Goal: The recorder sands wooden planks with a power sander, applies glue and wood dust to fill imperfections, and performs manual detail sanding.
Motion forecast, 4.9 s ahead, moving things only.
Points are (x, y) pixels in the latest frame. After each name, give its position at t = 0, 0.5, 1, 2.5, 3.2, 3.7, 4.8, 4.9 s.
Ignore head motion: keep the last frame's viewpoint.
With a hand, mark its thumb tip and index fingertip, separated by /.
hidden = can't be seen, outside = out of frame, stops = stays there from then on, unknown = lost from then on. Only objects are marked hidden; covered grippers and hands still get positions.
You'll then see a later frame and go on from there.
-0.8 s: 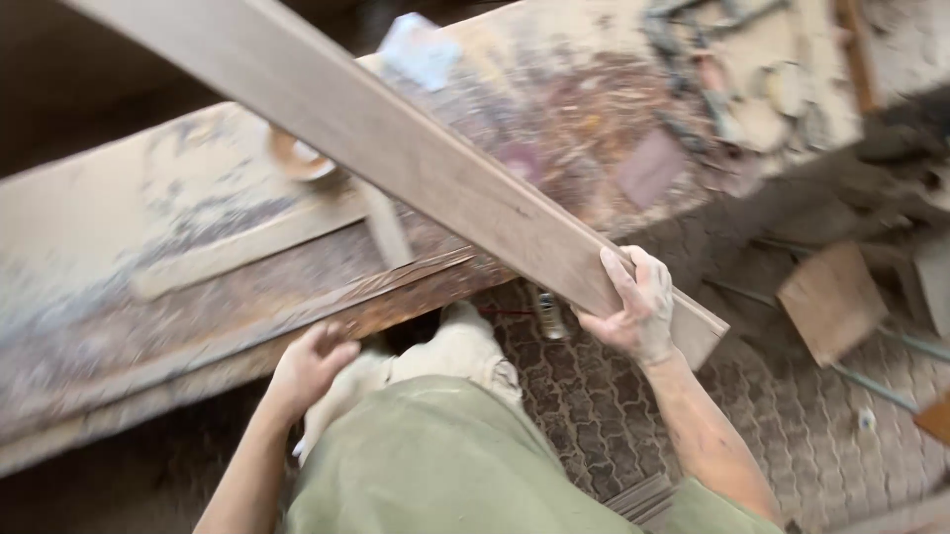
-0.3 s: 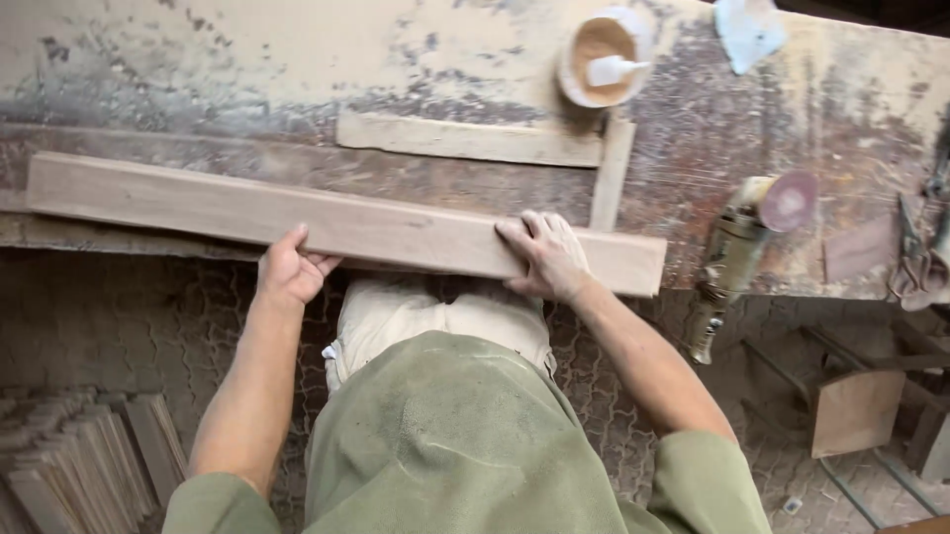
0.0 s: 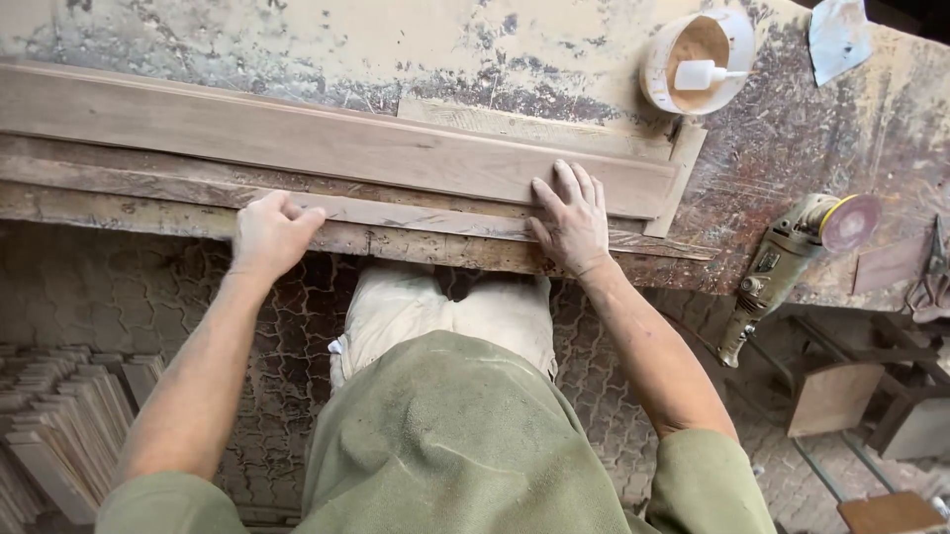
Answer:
long wooden plank: (319, 144) (314, 170) (283, 173) (527, 164) stops
small white glue bottle: (701, 74) (701, 74) (701, 74) (701, 74) (677, 70) (656, 66) (527, 185) (529, 177)
left hand: (313, 210)/(289, 196) (271, 176)/(267, 151) (308, 174)/(282, 176) (621, 205)/(604, 178) (708, 90)/(696, 79) (687, 60)/(678, 68) (554, 174)/(539, 175) (555, 171)/(539, 175)
right hand: (530, 222)/(535, 182) (561, 214)/(556, 163) (546, 220)/(552, 169) (751, 62)/(774, 26) (721, 86)/(729, 97) (756, 73)/(756, 67) (611, 235)/(662, 196) (614, 234)/(663, 199)

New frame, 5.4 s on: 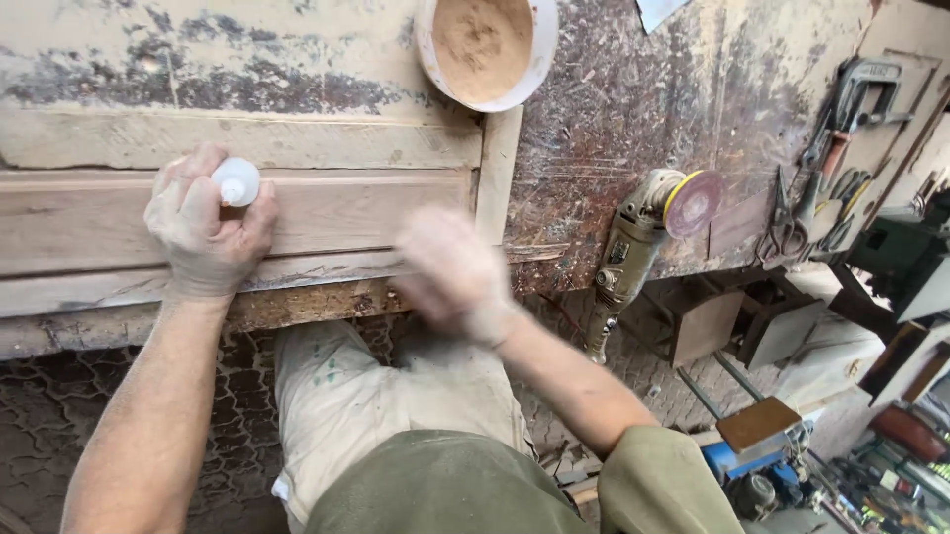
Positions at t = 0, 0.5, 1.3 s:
left hand: (257, 169)/(234, 165) (258, 162)/(238, 185) (253, 178)/(223, 171)
right hand: (402, 261)/(406, 245) (501, 49)/(493, 77) (390, 253)/(449, 177)

